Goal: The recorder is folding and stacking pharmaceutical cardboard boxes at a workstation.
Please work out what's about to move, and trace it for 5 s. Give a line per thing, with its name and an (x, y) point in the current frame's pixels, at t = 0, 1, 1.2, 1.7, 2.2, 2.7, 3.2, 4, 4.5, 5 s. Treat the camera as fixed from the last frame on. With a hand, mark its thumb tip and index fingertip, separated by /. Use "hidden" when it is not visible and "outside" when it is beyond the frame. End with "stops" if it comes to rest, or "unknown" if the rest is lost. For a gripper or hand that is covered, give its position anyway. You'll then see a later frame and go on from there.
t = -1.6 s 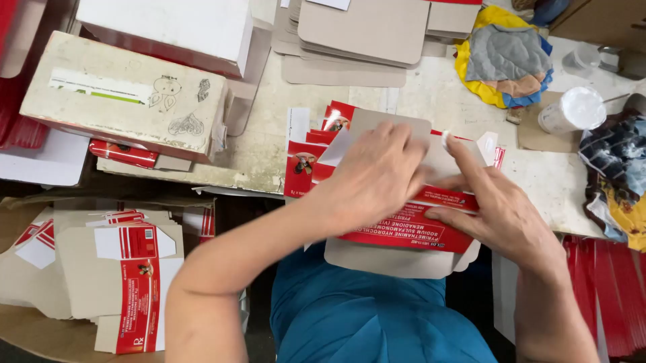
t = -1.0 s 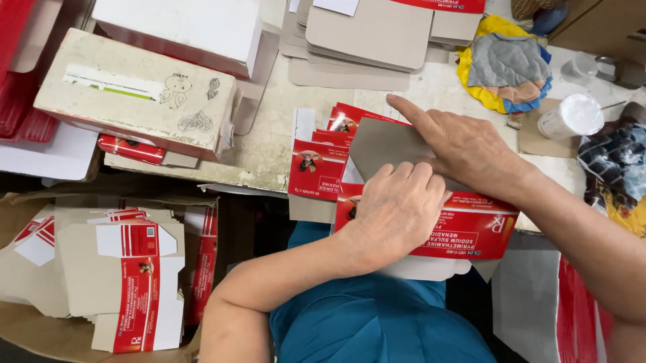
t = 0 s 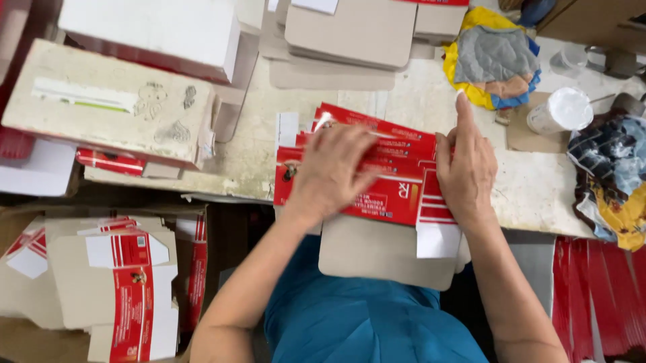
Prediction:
red and white medicine carton: (358, 22) (375, 8) (382, 13) (384, 2) (400, 82) (403, 180) (465, 211) (378, 194) (405, 191) (403, 197)
left hand: (382, 174)/(370, 135) (400, 178)/(383, 132) (399, 178)/(383, 131) (400, 180)/(382, 134) (398, 180)/(380, 133) (345, 171)/(348, 152) (353, 155)/(353, 123) (321, 160)/(300, 117) (371, 207)/(332, 147) (372, 209)/(332, 150)
right hand: (440, 141)/(464, 102) (365, 81)/(370, 9) (369, 85)/(359, 25) (330, 32)/outside (363, 103)/(316, 53) (509, 147)/(578, 92) (611, 196)/(641, 143) (433, 181)/(490, 140) (455, 177)/(519, 129) (582, 134)/(568, 123)

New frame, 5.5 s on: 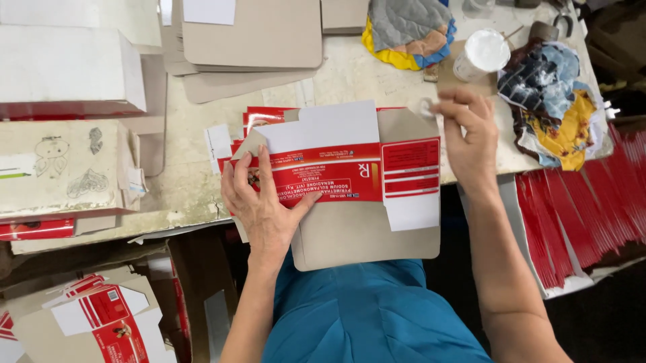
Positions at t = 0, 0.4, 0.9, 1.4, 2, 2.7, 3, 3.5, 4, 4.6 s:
red and white medicine carton: (341, 179) (339, 179) (344, 179) (343, 186) (353, 205) (365, 210) (328, 193) (313, 191) stops
red and white medicine carton: (260, 25) (260, 25) (260, 25) (260, 25) (260, 25) (260, 25) (260, 25) (260, 25) (256, 12) outside
left hand: (321, 196)/(262, 150) (320, 195)/(260, 153) (321, 188)/(270, 174) (303, 160)/(304, 118) (367, 198)/(349, 193) (366, 188)/(349, 185) (299, 163)/(289, 158) (336, 174)/(307, 125) stops
right hand: (447, 118)/(434, 109) (453, 115)/(445, 118) (298, 158)/(261, 149) (422, 146)/(474, 103) (397, 172)/(393, 105) (418, 100)/(416, 12) (401, 121)/(434, 71) (285, 85)/(262, 9) (266, 62)/outside (225, 3)/outside

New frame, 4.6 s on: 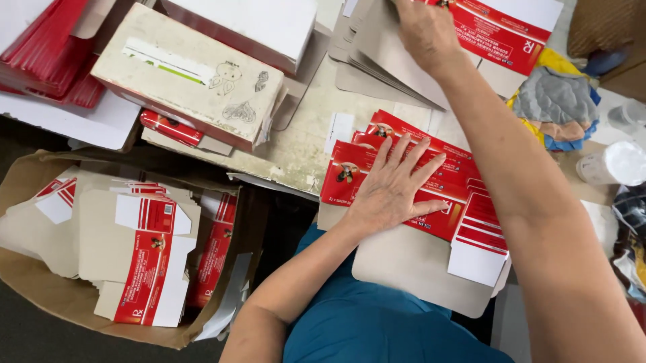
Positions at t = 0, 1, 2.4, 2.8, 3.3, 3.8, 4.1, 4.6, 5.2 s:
red and white medicine carton: (464, 35) (514, 237) (454, 211) (474, 215) (466, 218) (456, 214) (460, 221) (480, 231) (514, 248)
left hand: (444, 210)/(439, 155) (380, 157)/(379, 117) (390, 186)/(374, 131) (408, 219)/(379, 156) (405, 222)/(379, 160) (409, 218)/(379, 180) (413, 214)/(377, 185) (442, 205)/(486, 166) (473, 257)/(457, 246)
right hand: (407, 22)/outside outside (469, 211)/(537, 182) (508, 206)/(568, 175) (574, 217)/(547, 205) (495, 195)/(495, 171) (401, 179)/(382, 147) (524, 233)/(609, 225) (505, 240)/(555, 164)

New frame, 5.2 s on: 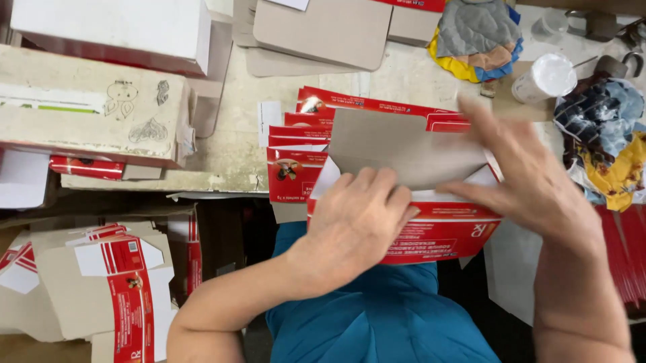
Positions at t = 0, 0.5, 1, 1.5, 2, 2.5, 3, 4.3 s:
red and white medicine carton: (409, 202) (422, 210) (368, 183) hidden hidden hidden hidden hidden
stack of folded red cartons: (313, 146) (313, 146) (374, 147) (372, 196) (387, 131) (445, 112) (428, 112) (395, 106)
left hand: (411, 213)/(394, 206) (424, 200)/(410, 190) (364, 170)/(344, 91) (357, 193)/(341, 140) (374, 190)/(360, 109) (392, 140)/(368, 135) (375, 153)/(355, 123) (321, 178)/(259, 135)
right hand: (447, 186)/(470, 95) (458, 171)/(445, 80) (425, 129)/(420, 92) (393, 192)/(381, 104) (445, 170)/(455, 29) (389, 80)/(380, 33) (439, 156)/(470, 20) (472, 140)/(528, 18)

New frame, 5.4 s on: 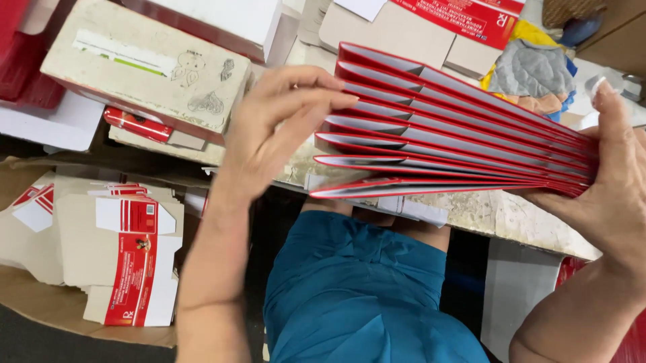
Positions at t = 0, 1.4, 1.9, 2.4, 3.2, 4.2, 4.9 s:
stack of folded red cartons: (454, 136) hidden hidden (469, 155) (474, 166) (414, 161) (402, 196)
round multicolored rag: (530, 73) (523, 89) (454, 87) (300, 104) (397, 86) (325, 94) (325, 94)
left hand: (337, 138)/(337, 87) (513, 121)/(531, 95) (439, 37)/(433, 42) (307, 130)/(306, 114) (356, 115)/(379, 90) (419, 117)/(416, 84) (397, 167)/(390, 129)

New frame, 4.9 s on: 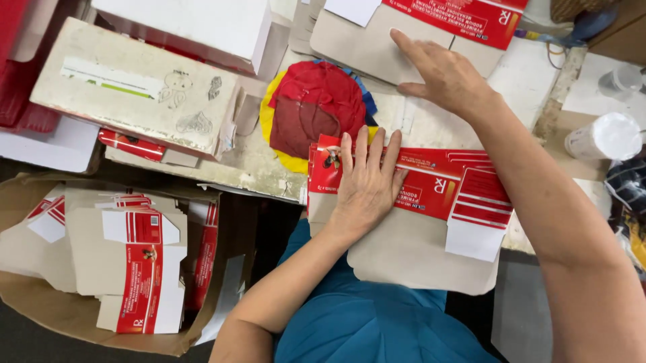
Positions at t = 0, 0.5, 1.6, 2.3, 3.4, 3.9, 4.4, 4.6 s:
red and white medicine carton: (419, 22) (420, 20) (417, 176) (507, 232) (408, 200) (429, 210) (432, 197) (440, 196)
round multicolored rag: (316, 111) (316, 111) (316, 111) (316, 111) (316, 111) (316, 111) (381, 18) (578, 91)
left hand: (403, 171)/(395, 132) (396, 180)/(399, 139) (372, 196)/(376, 173) (388, 163)/(383, 119) (338, 166)/(322, 115) (393, 210)/(351, 152) stops
right hand: (399, 91)/(400, 28) (430, 55)/(417, 24) (454, 198)/(469, 138) (643, 207)/outside (455, 172)/(532, 137) (388, 123)/(408, 45) (379, 64)/(395, 14) (568, 124)/(627, 94)

